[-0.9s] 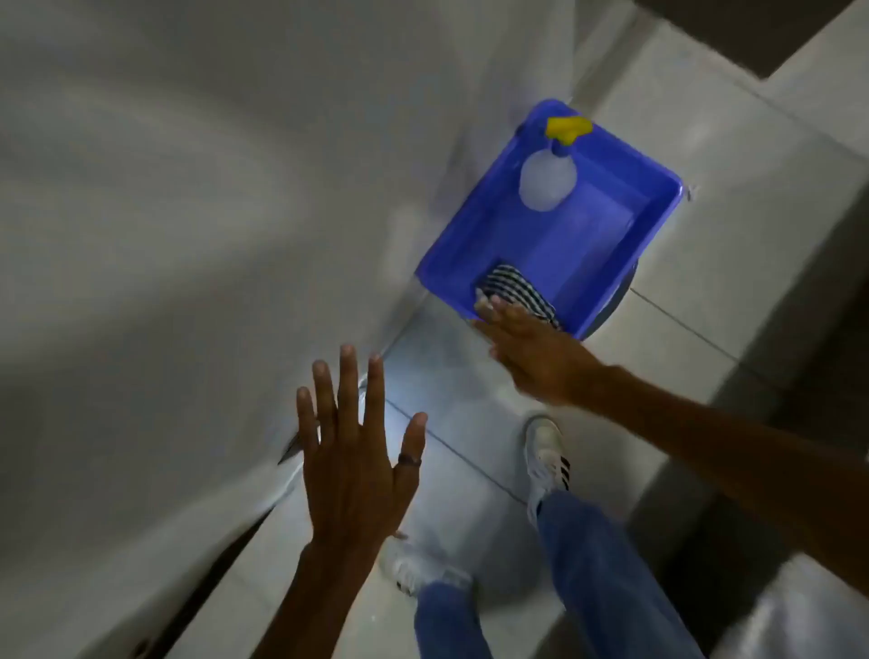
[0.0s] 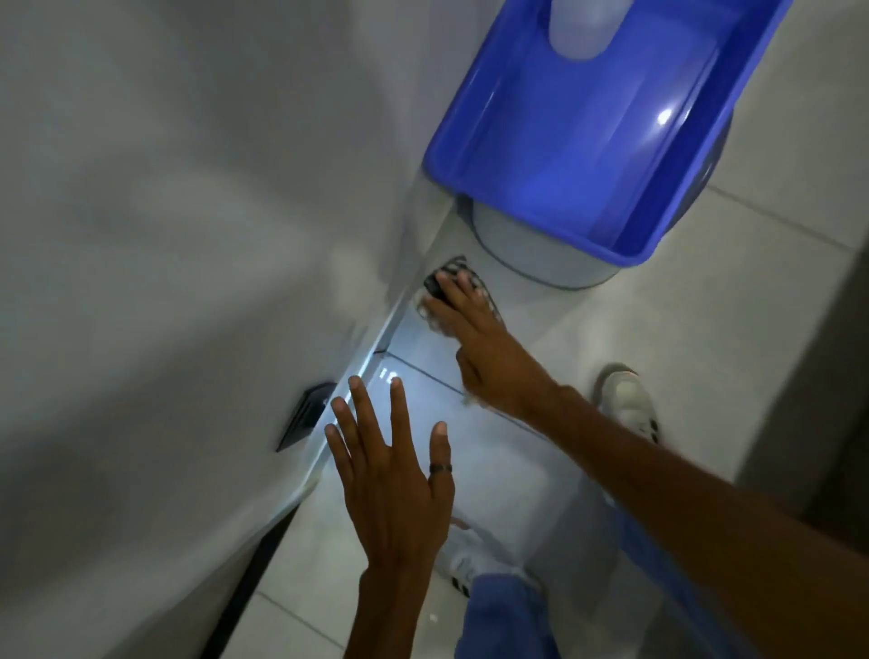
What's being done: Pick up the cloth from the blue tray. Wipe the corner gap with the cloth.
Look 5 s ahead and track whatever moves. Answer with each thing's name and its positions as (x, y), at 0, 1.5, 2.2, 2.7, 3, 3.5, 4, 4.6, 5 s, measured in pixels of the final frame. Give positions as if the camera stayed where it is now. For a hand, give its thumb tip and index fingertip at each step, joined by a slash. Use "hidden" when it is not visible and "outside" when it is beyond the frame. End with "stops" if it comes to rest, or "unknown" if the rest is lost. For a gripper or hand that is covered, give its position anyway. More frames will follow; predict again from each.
black and white checkered cloth: (459, 296) (425, 271) (415, 312) (449, 217) (407, 321) (444, 229) (393, 331) (342, 444) (399, 321)
left hand: (439, 427)/(386, 381) (385, 335)/(386, 294) (403, 311)/(397, 263) (382, 334)/(377, 285) (376, 345)/(373, 299) (381, 343)/(377, 298) (350, 382)/(345, 341) (359, 373)/(359, 331) (361, 373)/(359, 331)
right hand: (470, 351)/(433, 293) (411, 273)/(426, 249) (398, 313)/(410, 284) (442, 213)/(457, 192) (391, 327)/(405, 298) (433, 231)/(446, 207) (373, 342)/(387, 316) (316, 469)/(334, 428) (384, 331)/(398, 310)

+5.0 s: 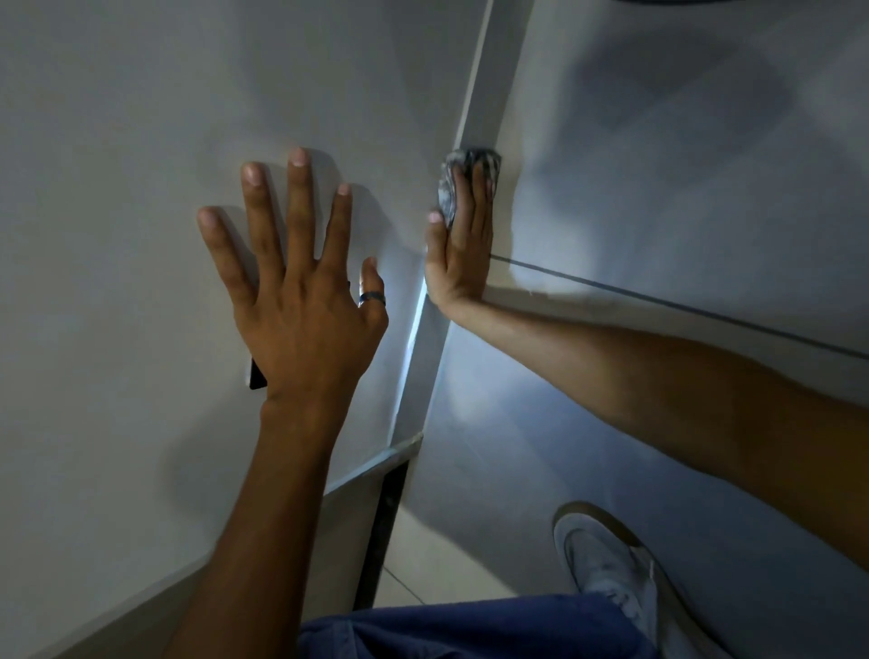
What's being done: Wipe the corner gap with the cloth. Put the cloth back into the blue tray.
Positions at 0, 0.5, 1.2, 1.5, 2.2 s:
black and white checkered cloth: (466, 193) (425, 366) (507, 12) (492, 95) hidden
left hand: (362, 255)/(334, 174) (383, 236)/(346, 149) (412, 232)/(374, 143) (417, 245)/(376, 158) outside
right hand: (442, 212)/(464, 179) (402, 376)/(429, 329) (484, 47)/(508, 10) (474, 132)/(489, 79) unknown

